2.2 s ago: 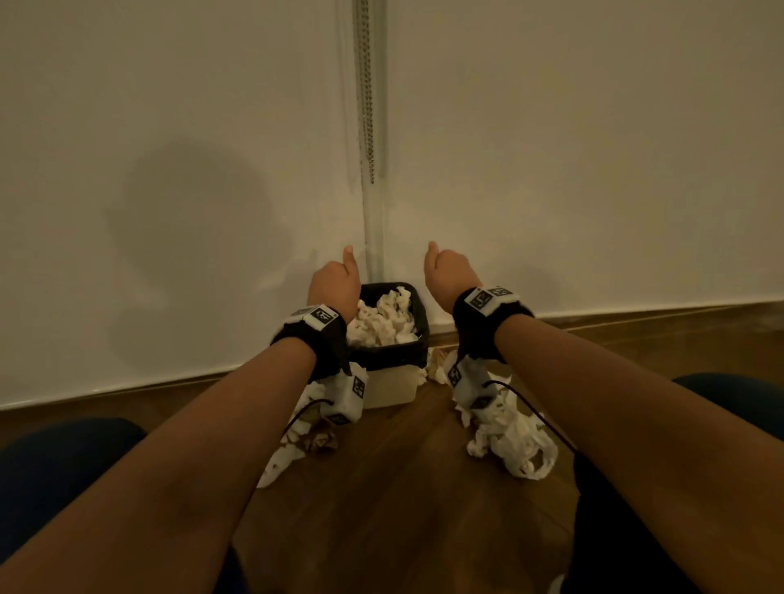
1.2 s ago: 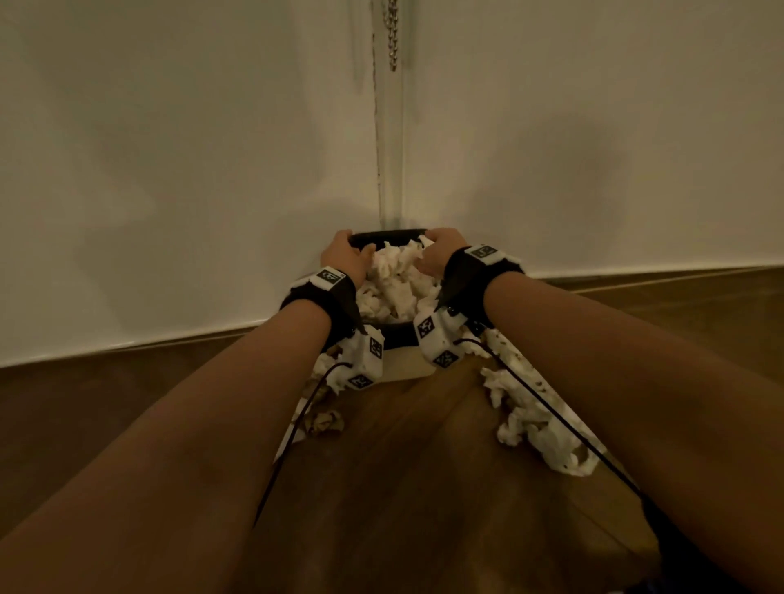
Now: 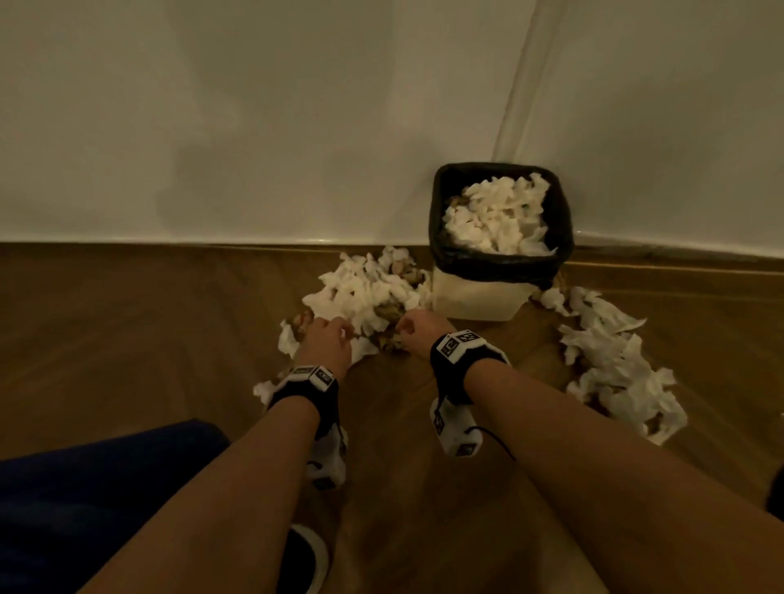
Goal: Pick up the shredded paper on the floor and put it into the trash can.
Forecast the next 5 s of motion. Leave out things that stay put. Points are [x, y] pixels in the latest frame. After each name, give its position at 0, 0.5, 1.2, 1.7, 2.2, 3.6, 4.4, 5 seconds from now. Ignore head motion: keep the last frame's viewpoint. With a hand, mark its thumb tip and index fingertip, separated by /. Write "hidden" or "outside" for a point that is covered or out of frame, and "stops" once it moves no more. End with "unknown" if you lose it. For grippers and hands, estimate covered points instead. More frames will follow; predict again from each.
white paper scrap: [364, 348] [364, 348] [367, 363] [344, 363] hidden [471, 171] hidden hidden
small dark brown paper wad: [390, 342] [390, 342] [389, 352] [398, 357] hidden [560, 188] hidden hidden
left hand: [342, 335]/[350, 329] [365, 379]/[357, 344] [363, 365]/[363, 365] [342, 366]/[355, 343] [362, 349]/[366, 354] [462, 169]/[468, 164] [477, 231]/[468, 220] [464, 166]/[472, 165]
right hand: [401, 330]/[400, 333] [393, 359]/[377, 343] [397, 364]/[399, 363] [404, 369]/[397, 360] [408, 351]/[416, 366] [542, 185]/[537, 191] [491, 222]/[500, 198] [522, 174]/[525, 197]

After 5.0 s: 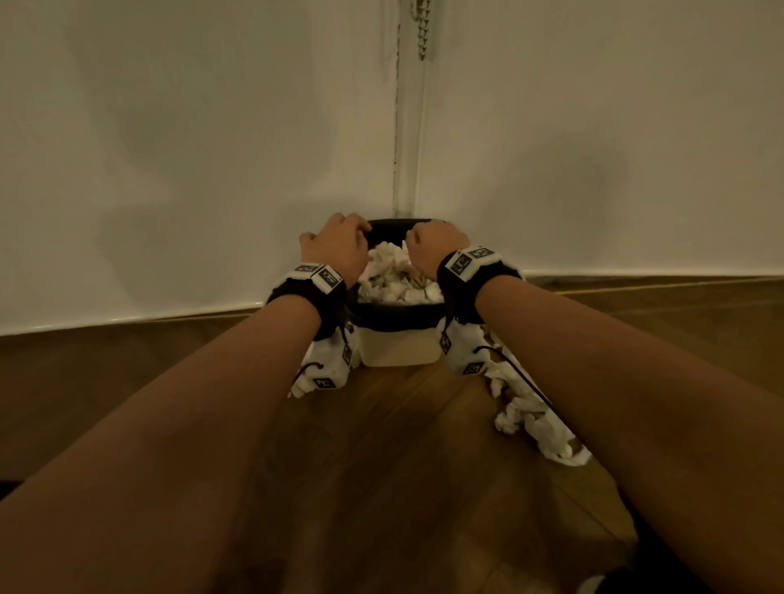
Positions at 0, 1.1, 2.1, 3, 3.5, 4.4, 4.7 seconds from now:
crumpled brown paper wad: hidden hidden [191, 453] [350, 330] hidden hidden hidden
white tissue piece: [233, 434] [233, 434] [239, 456] [407, 380] hidden hidden hidden
left hand: [357, 228]/[367, 225] [227, 437]/[201, 432] [195, 446]/[200, 461] [358, 336]/[342, 316] [401, 228]/[389, 263] [356, 197]/[382, 244] [356, 200]/[372, 245]
right hand: [410, 231]/[419, 249] [242, 424]/[243, 415] [242, 453]/[232, 438] [404, 347]/[394, 347] [467, 198]/[509, 234] [489, 212]/[484, 239] [469, 205]/[461, 240]

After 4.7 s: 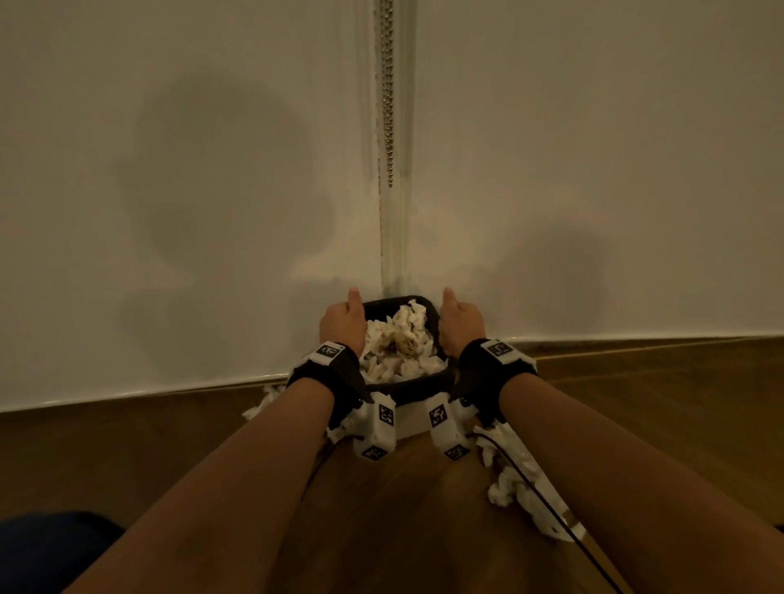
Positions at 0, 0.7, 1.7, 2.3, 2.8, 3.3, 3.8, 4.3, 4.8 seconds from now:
pointed white tissue piece: [223, 466] [223, 466] [223, 466] [223, 466] [242, 474] [243, 467] [248, 471] [249, 463] [307, 421]
brown paper wad with white strip: [313, 438] [313, 438] [313, 438] [313, 438] [313, 438] [319, 440] [317, 445] [354, 447] [399, 427]
left hand: [348, 287]/[362, 325] [418, 378]/[404, 342] [290, 411]/[279, 387] [259, 461]/[245, 435] [237, 488]/[238, 486] [253, 468]/[249, 492] [243, 488]/[245, 479] [266, 456]/[270, 465] [301, 420]/[308, 420]
right hand: [446, 288]/[439, 319] [412, 363]/[411, 340] [333, 396]/[329, 391] [308, 462]/[300, 452] [306, 479]/[298, 464] [312, 474]/[313, 456] [323, 467]/[313, 448] [335, 452]/[343, 444] [384, 440]/[387, 436]

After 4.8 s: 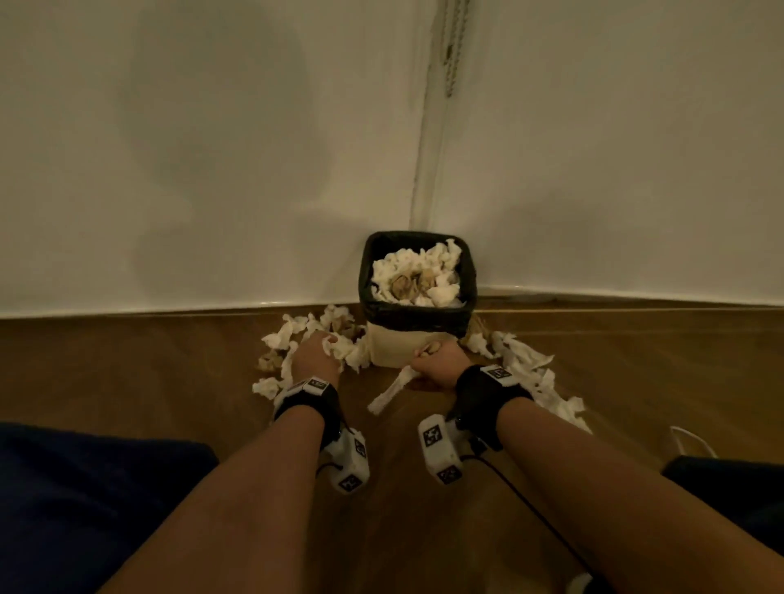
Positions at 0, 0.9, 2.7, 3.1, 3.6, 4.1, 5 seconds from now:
pointed white tissue piece: [331, 344] [401, 243] hidden hidden hidden hidden hidden
brown paper wad with white strip: [423, 354] [499, 252] hidden hidden hidden hidden hidden
crumpled white tissue: [308, 386] [308, 386] [308, 386] [308, 386] [308, 386] [308, 386] [237, 391]
left hand: [326, 343]/[331, 344] [402, 261]/[401, 243] [416, 298]/[410, 276] [338, 257]/[353, 259] [271, 376]/[277, 366] [318, 385]/[291, 377] [241, 403]/[238, 396]
right hand: [407, 364]/[411, 361] [484, 259]/[487, 250] [425, 291]/[428, 274] [417, 253]/[408, 260] [331, 359]/[327, 361] [336, 374]/[339, 378] [321, 397]/[294, 369]

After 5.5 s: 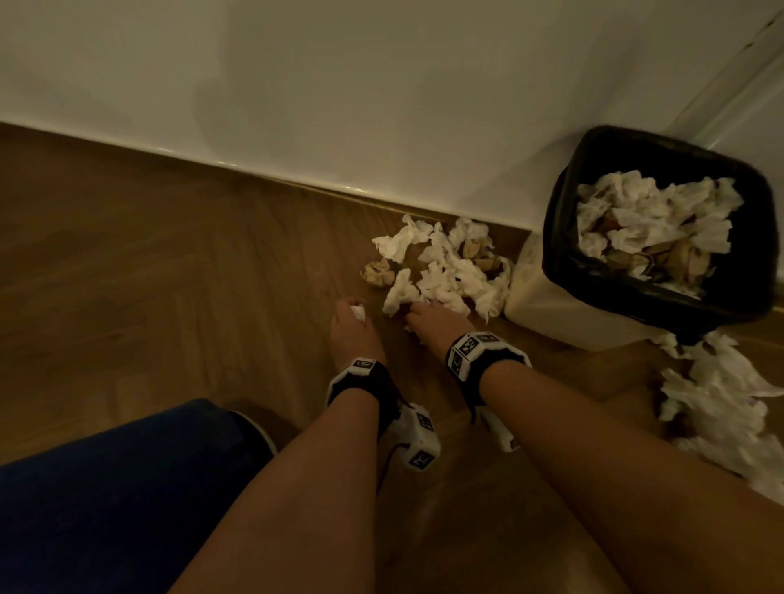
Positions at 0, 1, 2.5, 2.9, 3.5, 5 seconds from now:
crumpled white tissue: [358, 312] [376, 330] hidden outside hidden hidden
left hand: [358, 308]/[356, 302] [352, 314]/[353, 310] outside [675, 193]/[657, 183] [629, 256]/[610, 236] [393, 267]/[394, 257]
right hand: [416, 329]/[404, 315] [397, 306]/[407, 308] outside unknown

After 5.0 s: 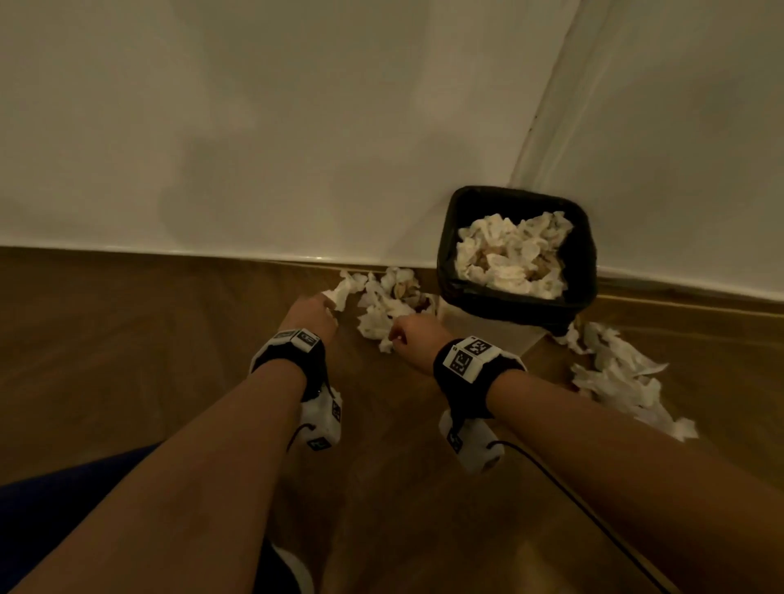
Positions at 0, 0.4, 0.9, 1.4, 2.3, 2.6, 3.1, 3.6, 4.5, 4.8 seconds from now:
white tissue clump: [377, 322] [377, 322] [369, 323] [373, 356] [377, 354] hidden hidden hidden hidden hidden
left hand: [329, 314]/[331, 306] [330, 357]/[341, 319] [310, 339]/[306, 334] [321, 404]/[317, 385] [310, 375]/[303, 383] [337, 339]/[334, 342] [419, 243]/[407, 257] [535, 168]/[545, 186] [505, 248]/[501, 237] [497, 254]/[488, 251]
right hand: [395, 338]/[392, 337] [398, 355]/[386, 337] [386, 350]/[357, 319] [375, 355]/[374, 350] [361, 350]/[370, 363] [413, 337]/[394, 343] [523, 278]/[500, 272] [607, 218]/[590, 229] [540, 251]/[543, 235] [499, 266]/[511, 249]

